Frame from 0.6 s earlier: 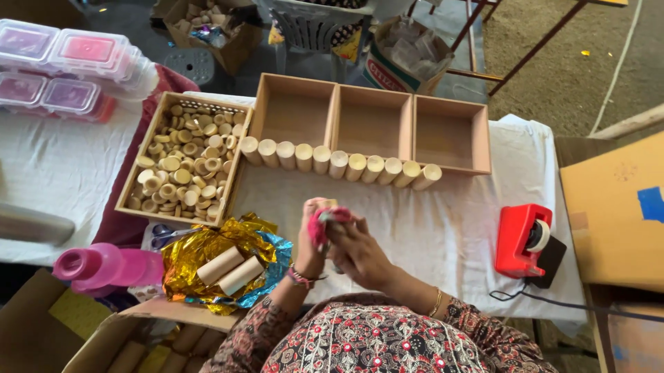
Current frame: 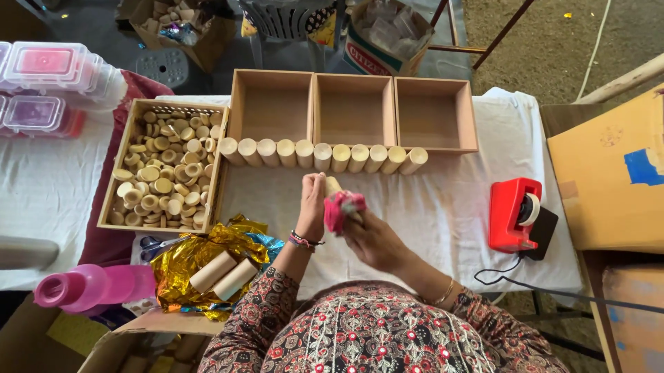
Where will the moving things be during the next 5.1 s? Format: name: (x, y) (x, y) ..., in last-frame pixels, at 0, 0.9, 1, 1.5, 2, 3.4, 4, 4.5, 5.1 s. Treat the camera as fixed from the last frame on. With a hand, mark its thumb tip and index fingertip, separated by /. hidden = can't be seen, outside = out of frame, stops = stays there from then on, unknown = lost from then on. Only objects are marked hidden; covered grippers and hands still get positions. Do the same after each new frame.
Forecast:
pale wooden cylinder: (334, 195) (349, 220) (361, 217) (352, 217) (354, 219) (355, 231) (340, 218) (352, 198) (351, 202)
pink and grey rag: (342, 211) (368, 226) (380, 226) (373, 227) (371, 229) (367, 200) (366, 243) (375, 190) (368, 200)
left hand: (319, 175)/(324, 179) (325, 192)/(330, 199) (335, 198)/(339, 200) (330, 195)/(334, 197) (329, 202)/(335, 204) (336, 198)/(346, 212) (317, 183)/(333, 193) (358, 204)/(336, 172) (348, 189)/(337, 192)
right hand: (346, 237)/(342, 228) (371, 232)/(357, 214) (373, 226)/(361, 212) (377, 223)/(368, 204) (374, 216)/(363, 209) (367, 218)/(362, 200) (348, 252)/(338, 227) (372, 217)/(359, 191) (358, 220)/(361, 198)

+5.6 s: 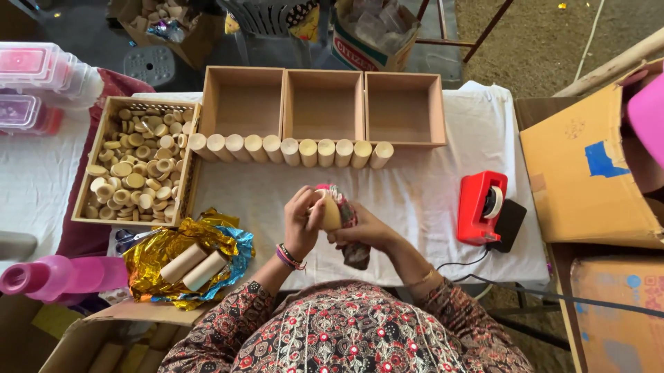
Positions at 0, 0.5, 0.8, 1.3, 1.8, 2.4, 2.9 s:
pale wooden cylinder: (328, 211) (328, 212) (342, 214) (338, 217) (335, 220) (334, 214) hidden
pink and grey rag: (348, 223) (340, 205) (358, 220) (335, 206) (355, 230) (354, 228) (342, 223)
left hand: (322, 198)/(322, 199) (317, 193)/(315, 194) (334, 215)/(322, 200) (316, 194)/(317, 195) (331, 202)/(328, 195) (327, 194)/(324, 190) (324, 203)/(321, 199)
right hand: (332, 237)/(326, 220) (340, 233)/(339, 209) (361, 204)/(344, 204) (331, 224)/(332, 204) (337, 241)/(333, 228) (333, 233)/(330, 220) (328, 239)/(334, 219)

